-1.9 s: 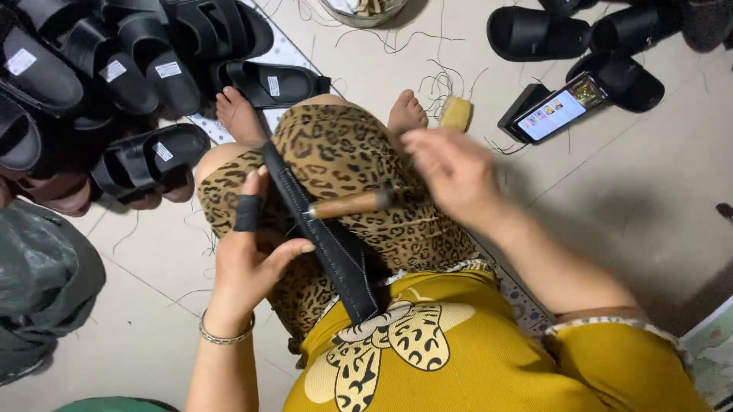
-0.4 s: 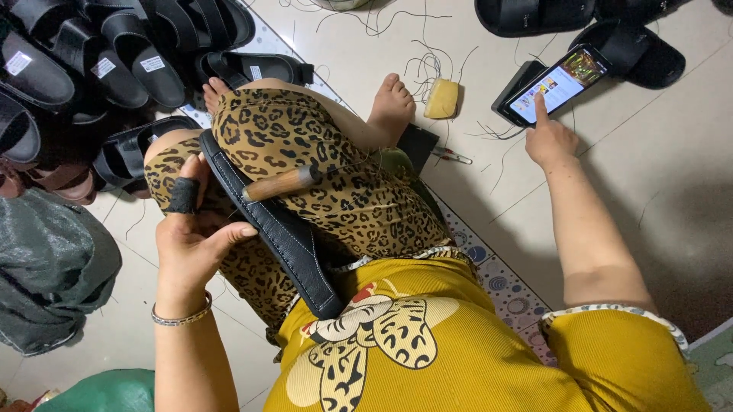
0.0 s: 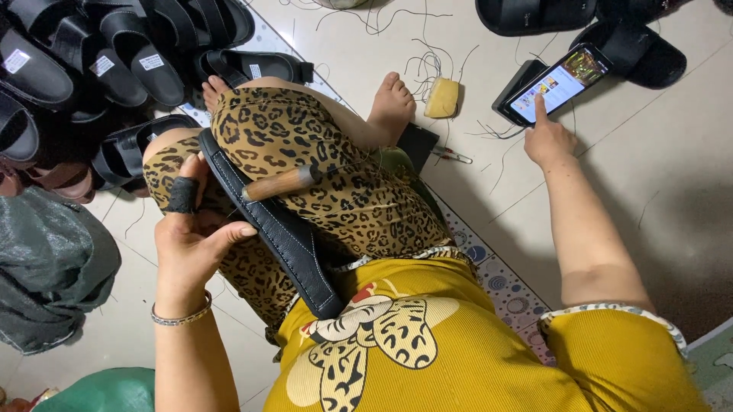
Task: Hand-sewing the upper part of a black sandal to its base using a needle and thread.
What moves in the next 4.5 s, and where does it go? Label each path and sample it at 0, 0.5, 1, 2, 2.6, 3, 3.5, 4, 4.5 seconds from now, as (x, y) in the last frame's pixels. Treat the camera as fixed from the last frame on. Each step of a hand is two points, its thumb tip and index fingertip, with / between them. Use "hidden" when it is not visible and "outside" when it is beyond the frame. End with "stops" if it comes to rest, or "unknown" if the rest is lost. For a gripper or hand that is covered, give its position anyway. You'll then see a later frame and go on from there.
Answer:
left hand: (258, 229)/(190, 156) (260, 229)/(197, 155) (254, 230)/(197, 157) (252, 229)/(199, 155) (254, 225)/(189, 154) (252, 227)/(190, 154) (255, 228)/(192, 154) (248, 221)/(184, 151) (243, 224)/(182, 155)
right hand: (529, 127)/(540, 98) (530, 126)/(541, 97) (532, 126)/(545, 94) (537, 120)/(555, 87) (528, 129)/(544, 97) (513, 150)/(529, 120) stops

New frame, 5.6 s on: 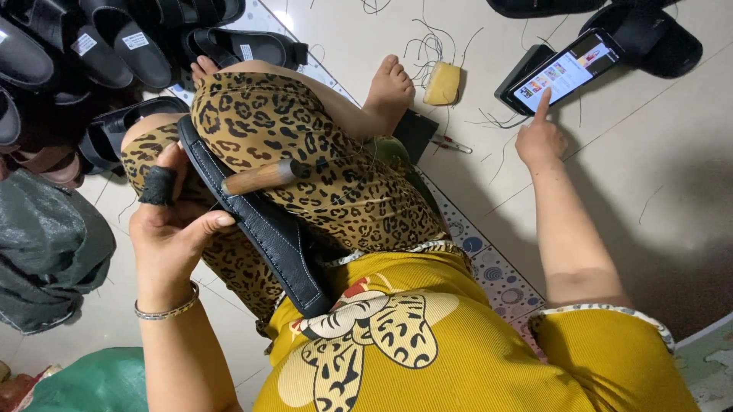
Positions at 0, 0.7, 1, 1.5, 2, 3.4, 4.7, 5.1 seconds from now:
right hand: (526, 128)/(551, 89) (519, 130)/(541, 91) (529, 127)/(552, 87) (535, 122)/(561, 83) (542, 118)/(570, 78) (559, 106)/(590, 64) (567, 101)/(601, 59) (565, 102)/(600, 61)

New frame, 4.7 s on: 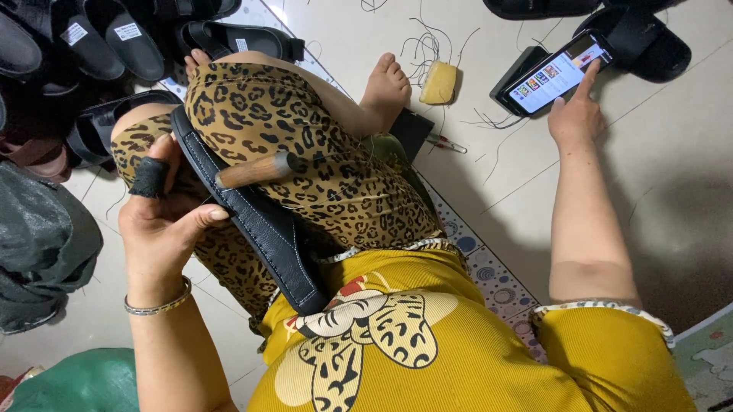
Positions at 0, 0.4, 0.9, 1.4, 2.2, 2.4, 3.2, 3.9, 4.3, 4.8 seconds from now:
right hand: (565, 102)/(600, 61) (563, 103)/(598, 63) (547, 118)/(576, 82) (558, 111)/(591, 73) (562, 109)/(596, 70) (563, 108)/(598, 69) (574, 102)/(611, 64) (534, 130)/(562, 95) (513, 139)/(536, 105) (519, 129)/(545, 93)

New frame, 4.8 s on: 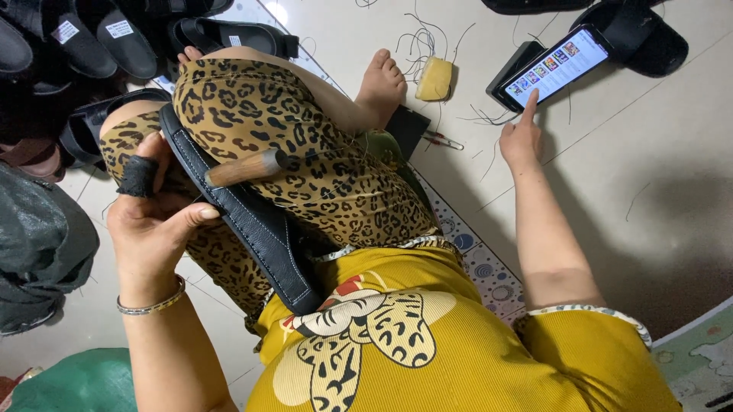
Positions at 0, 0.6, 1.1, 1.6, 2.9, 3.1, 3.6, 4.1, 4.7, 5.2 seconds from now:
black sandal with white stitching: (240, 212) (241, 212) (241, 210) (241, 210) (295, 215) (310, 206) (304, 218) (309, 210) stops
wooden-handled sewing awl: (244, 168) (244, 168) (244, 168) (244, 168) (237, 195) (267, 180) (343, 178) (291, 200) (300, 181) (311, 176)
dark sewing thread: hidden hidden hidden hidden hidden (219, 218) (216, 239) (236, 224) (259, 207) (276, 179)
left hand: (221, 215)/(169, 135) (218, 214)/(166, 137) (218, 212)/(166, 137) (219, 213)/(168, 134) (189, 277)/(192, 269) (200, 232)/(207, 231) (207, 260)/(186, 238) (197, 254)/(178, 230) (234, 252)/(222, 227) (223, 241)/(225, 252)
right hand: (513, 127)/(539, 91) (522, 117)/(548, 75) (519, 118)/(546, 82) (517, 122)/(539, 83) (220, 220)/(218, 198) (255, 212)/(242, 184) (325, 219)/(262, 169) (264, 212)/(278, 221) (289, 198)/(295, 189) (383, 25)/(393, 33)

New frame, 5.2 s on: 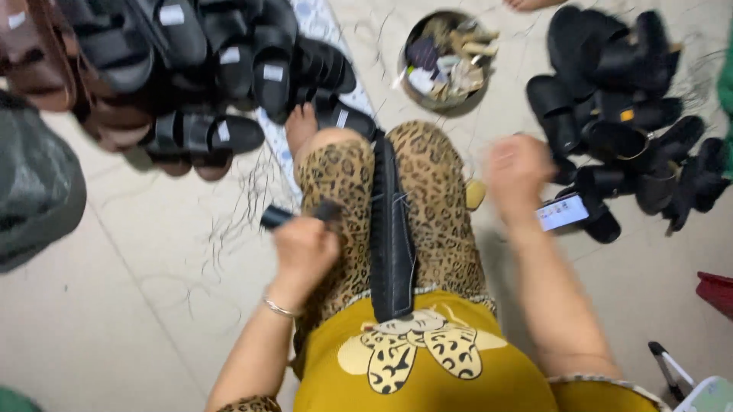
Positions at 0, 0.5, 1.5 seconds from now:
wooden-handled sewing awl: (440, 202) (463, 200) (442, 207)
left hand: (325, 223)/(321, 232) (375, 219)/(358, 228) (358, 226)/(358, 244)
right hand: (504, 144)/(506, 151) (439, 188)/(437, 154) (451, 166)/(446, 194)

